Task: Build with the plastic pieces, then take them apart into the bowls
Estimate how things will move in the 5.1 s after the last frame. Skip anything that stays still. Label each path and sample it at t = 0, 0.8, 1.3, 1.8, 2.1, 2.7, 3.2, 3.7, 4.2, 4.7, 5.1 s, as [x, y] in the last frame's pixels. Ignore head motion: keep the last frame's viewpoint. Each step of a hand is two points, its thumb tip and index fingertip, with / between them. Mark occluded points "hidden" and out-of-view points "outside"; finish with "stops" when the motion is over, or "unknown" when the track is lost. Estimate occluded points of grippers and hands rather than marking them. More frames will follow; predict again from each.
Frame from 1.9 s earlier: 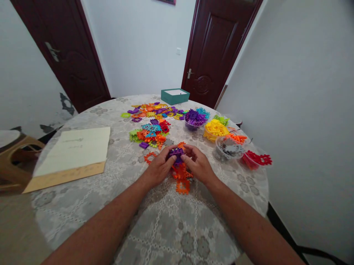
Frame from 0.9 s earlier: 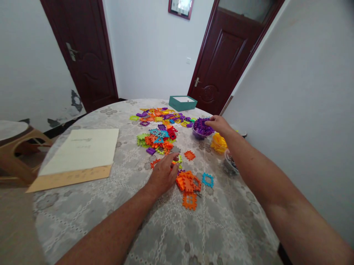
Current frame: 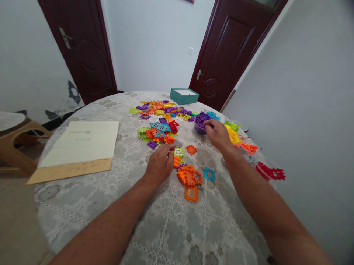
small bunch of purple plastic pieces: hidden [183, 168] [183, 168] [184, 172] [185, 172] [181, 164] [181, 161] [187, 159] [188, 159] [192, 155] [219, 116]
left hand: [171, 153]/[176, 149] [171, 162]/[173, 150] [178, 170]/[184, 154] [183, 172]/[190, 155] [165, 157]/[171, 151] [173, 171]/[173, 167] [180, 158]/[181, 160] [183, 163]/[184, 158] [182, 161]/[184, 159] [178, 157]/[179, 154] [171, 152]/[172, 152]
right hand: [207, 127]/[202, 125] [196, 164]/[189, 163] [198, 174]/[192, 171] [189, 177]/[188, 168] [192, 172]/[191, 169] [190, 164]/[188, 166] [186, 163]/[185, 162] [187, 163]/[186, 151] [187, 163]/[185, 155] [192, 157]/[188, 152] [219, 118]/[215, 114]

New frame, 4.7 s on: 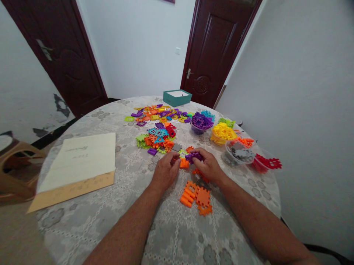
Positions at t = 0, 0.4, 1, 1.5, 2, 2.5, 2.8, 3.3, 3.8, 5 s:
small bunch of purple plastic pieces: [193, 157] [214, 115] [208, 119] [208, 123] hidden hidden hidden hidden hidden hidden
purple ridged tile: [152, 152] [152, 152] [152, 152] [152, 152] [160, 152] [168, 152] [183, 158] [205, 110] hidden hidden
purple square frame tile: [159, 126] [159, 126] [159, 126] [159, 126] [159, 126] [159, 126] [159, 126] [159, 126] [159, 126] [177, 140]
left hand: [180, 161]/[181, 158] [173, 157]/[174, 156] [172, 156]/[173, 158] [169, 154]/[170, 155] [153, 158]/[155, 151] [170, 157]/[169, 151] [184, 165]/[184, 155] [180, 161]/[180, 153] [177, 160]/[179, 156] [174, 160]/[176, 160]
right hand: [193, 160]/[190, 154] [215, 118]/[211, 114] [211, 121]/[206, 117] [212, 122]/[209, 119] [186, 151]/[180, 150] [194, 156]/[189, 151] [183, 158]/[181, 156] [207, 108]/[204, 104] [199, 114]/[199, 113] [181, 144]/[179, 140]

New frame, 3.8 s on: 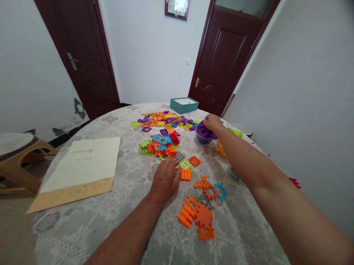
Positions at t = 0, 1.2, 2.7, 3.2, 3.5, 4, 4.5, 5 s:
purple square frame tile: [164, 132] [182, 148] [208, 128] hidden hidden hidden hidden hidden
blue square frame tile: [220, 191] [220, 191] [220, 191] [220, 191] [220, 191] [218, 190] [204, 191] [202, 189]
solid orange square tile: [204, 217] [204, 217] [204, 217] [204, 217] [204, 217] [205, 218] [184, 191] hidden
orange square frame tile: [206, 233] [206, 233] [206, 233] [206, 233] [206, 233] [208, 231] [186, 198] hidden
orange triangular tile: [201, 183] [201, 183] [201, 183] [201, 183] [201, 183] [201, 183] [194, 176] [192, 173]
orange window tile: [191, 204] [191, 204] [191, 204] [191, 204] [191, 204] [184, 197] [178, 190] [172, 185]
left hand: [179, 171]/[181, 166] [177, 170]/[179, 170] [177, 171]/[179, 171] [179, 171]/[180, 172] [182, 175]/[183, 174] [208, 247]/[217, 213] [181, 201]/[191, 192] [176, 173]/[175, 176]
right hand: [206, 122]/[206, 121] [185, 152]/[184, 148] [214, 128]/[211, 127] [205, 173]/[201, 171] [221, 176]/[213, 171] [216, 194]/[212, 186] [204, 182]/[202, 183] [201, 179]/[198, 178]

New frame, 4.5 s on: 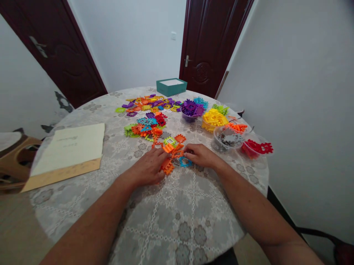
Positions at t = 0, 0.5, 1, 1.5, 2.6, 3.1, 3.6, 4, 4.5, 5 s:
orange window tile: [162, 164] [157, 160] [155, 160] [155, 160] [155, 160] [155, 160] [155, 160] [155, 160] hidden hidden
left hand: [163, 171]/[172, 163] [158, 149]/[158, 152] [150, 143]/[150, 143] [146, 145]/[147, 139] [167, 157]/[165, 146] [151, 146]/[149, 136] [146, 146]/[148, 138] [146, 147]/[148, 139] [165, 156]/[166, 151] [165, 155]/[166, 150]
right hand: [186, 155]/[184, 156] [183, 153]/[180, 152] [187, 146]/[188, 149] [188, 146]/[188, 146] [188, 146]/[186, 139] [187, 146]/[187, 147] [187, 146]/[185, 147] [183, 148]/[184, 149] [179, 151]/[182, 152] [180, 151]/[182, 151]

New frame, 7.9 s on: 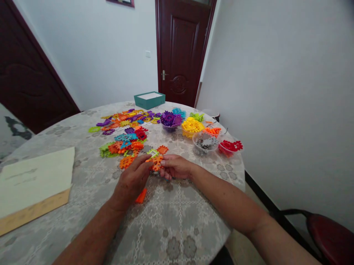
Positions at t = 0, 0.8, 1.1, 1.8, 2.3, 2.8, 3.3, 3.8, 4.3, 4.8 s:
orange ridged tile: [141, 196] [141, 196] [141, 196] [141, 196] [141, 196] [141, 196] [141, 196] [141, 196] [141, 191] [143, 170]
orange ridged tile: [149, 166] [149, 166] [149, 166] [149, 166] [149, 166] [149, 166] [149, 166] [150, 167] [156, 164] [157, 161]
orange triangular tile: [156, 163] [159, 163] [157, 164] [158, 162] [159, 161] [169, 158] [168, 160] hidden hidden hidden
left hand: [149, 168]/[155, 165] [150, 171]/[156, 164] [153, 167]/[152, 157] [155, 167]/[152, 162] [140, 158]/[143, 158] [127, 158]/[129, 156] [135, 169]/[136, 156] [139, 168]/[139, 160] [137, 201]/[143, 190] [145, 178]/[143, 168]
right hand: [159, 163]/[158, 165] [160, 169]/[159, 166] [160, 172]/[159, 169] [158, 164]/[158, 164] [162, 160]/[162, 161] [173, 156]/[172, 158] [171, 157]/[171, 150] [155, 170]/[152, 166] [159, 168]/[156, 164] [165, 163]/[158, 160]

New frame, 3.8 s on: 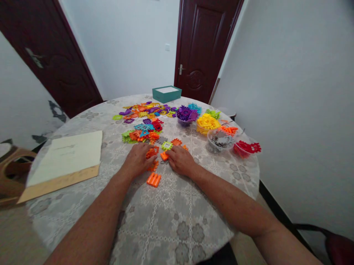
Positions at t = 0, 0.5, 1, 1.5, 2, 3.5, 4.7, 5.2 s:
orange ridged tile: [154, 180] [156, 176] [159, 157] [169, 154] [177, 146] [176, 144] hidden hidden
orange ridged tile: [164, 156] [170, 154] [173, 150] [172, 153] [179, 144] [178, 143] hidden hidden
orange window tile: [153, 166] hidden hidden hidden [153, 167] [169, 147] [178, 154] [182, 153]
left hand: [155, 155]/[155, 148] [153, 183]/[157, 175] [161, 164]/[159, 156] [173, 163]/[172, 145] [150, 169]/[149, 160] [169, 147]/[166, 139] [176, 153]/[176, 145] [178, 153]/[178, 148]
right hand: [168, 159]/[166, 155] [173, 158]/[170, 154] [179, 153]/[174, 150] [173, 160]/[172, 151] [178, 150]/[178, 143] [178, 148]/[178, 142] [220, 126]/[216, 125] [187, 150]/[183, 148]

